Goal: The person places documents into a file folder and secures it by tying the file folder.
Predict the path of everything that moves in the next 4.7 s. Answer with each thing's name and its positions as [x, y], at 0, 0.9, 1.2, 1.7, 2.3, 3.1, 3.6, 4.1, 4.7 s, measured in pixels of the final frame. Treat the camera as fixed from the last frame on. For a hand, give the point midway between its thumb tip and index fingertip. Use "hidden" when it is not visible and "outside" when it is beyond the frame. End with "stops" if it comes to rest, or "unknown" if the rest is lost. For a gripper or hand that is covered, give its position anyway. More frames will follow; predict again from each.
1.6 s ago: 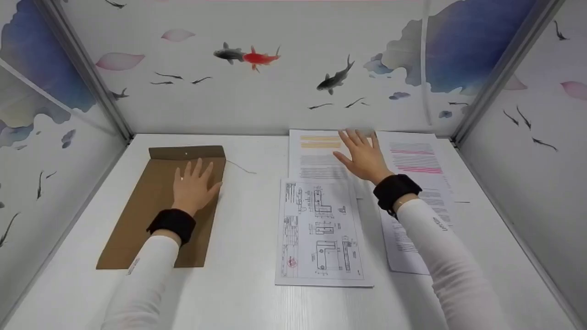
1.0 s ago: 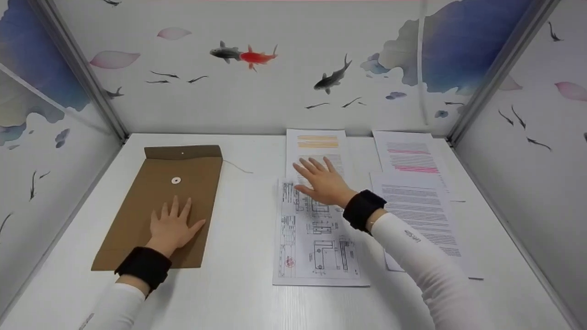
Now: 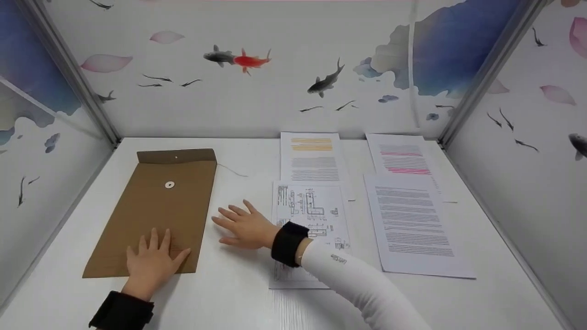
brown string-tie file envelope: [159, 210] [159, 210] [162, 211] [165, 213] [171, 214] [179, 218] stops
left hand: [185, 241] [180, 251] [180, 254] [181, 256] [178, 253] [174, 242] [174, 245] [174, 246] [168, 244]
right hand: [222, 230] [203, 247] [203, 246] [205, 247] [206, 253] [203, 267] [215, 247] [236, 219] [233, 222]

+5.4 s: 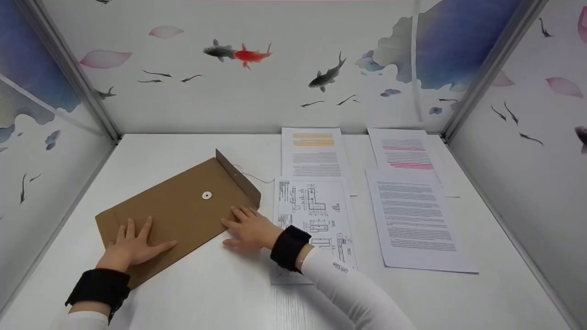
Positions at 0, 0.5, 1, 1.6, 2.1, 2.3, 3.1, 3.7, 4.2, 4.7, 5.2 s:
brown string-tie file envelope: [178, 214] [179, 212] [180, 210] [181, 211] [181, 210] [181, 210] [181, 210] [181, 210] [181, 211] [181, 206] [184, 200]
left hand: [168, 230] [169, 221] [174, 212] [186, 202] [188, 201] [188, 201] [188, 201] [188, 201] [188, 201] [186, 198] [191, 195]

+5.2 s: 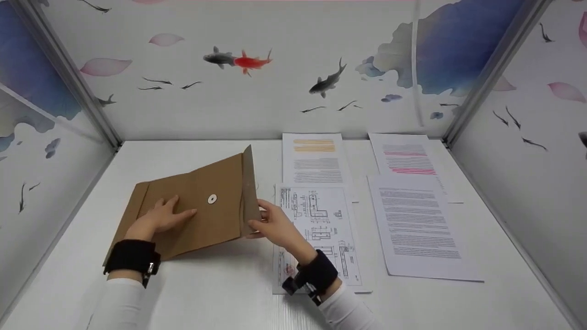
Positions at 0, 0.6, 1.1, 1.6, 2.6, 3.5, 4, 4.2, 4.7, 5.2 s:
left hand: [192, 203] [219, 202] [233, 198] [238, 198] [234, 205] [227, 195] [224, 194] [223, 193] [231, 195] [241, 207]

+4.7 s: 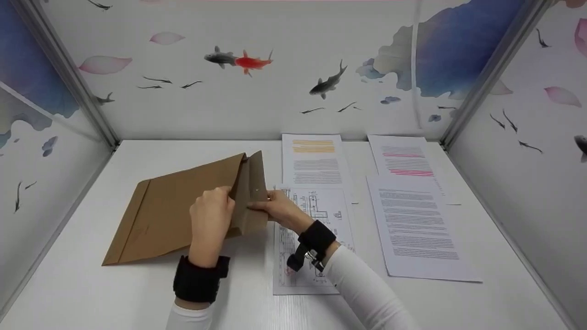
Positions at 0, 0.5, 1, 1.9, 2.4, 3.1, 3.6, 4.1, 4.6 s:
left hand: [232, 195] [242, 207] [247, 214] [252, 223] [256, 233] [285, 250] [290, 266] stops
right hand: [253, 205] [257, 207] [260, 213] [269, 214] [293, 212] [340, 206] [355, 205] [361, 206] [360, 207]

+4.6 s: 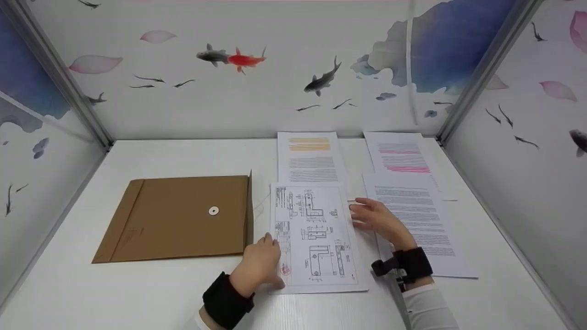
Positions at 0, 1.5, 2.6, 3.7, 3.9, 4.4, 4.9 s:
stack of technical drawing sheets: [315, 236] [316, 232] [323, 211] [318, 199] [316, 198] [309, 197] [305, 201]
left hand: [283, 263] [283, 263] [279, 258] [278, 230] [274, 218] [266, 199] [259, 198]
right hand: [356, 204] [348, 216] [363, 200] [359, 195] [357, 194] [348, 196] [352, 195]

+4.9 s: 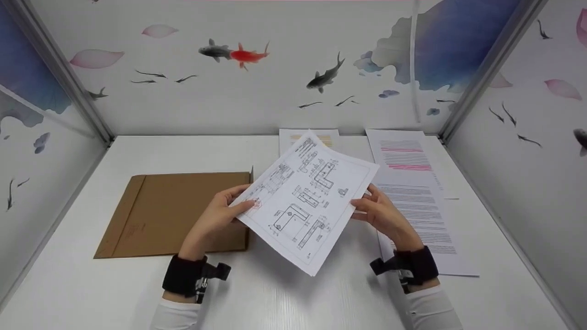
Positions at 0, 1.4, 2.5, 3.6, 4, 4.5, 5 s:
stack of technical drawing sheets: [307, 198] [297, 215] [310, 194] [303, 197] [305, 208] [314, 218] [317, 219]
left hand: [261, 195] [252, 202] [274, 205] [269, 198] [270, 202] [277, 209] [279, 211]
right hand: [354, 193] [360, 191] [377, 181] [365, 193] [359, 201] [359, 206] [359, 211]

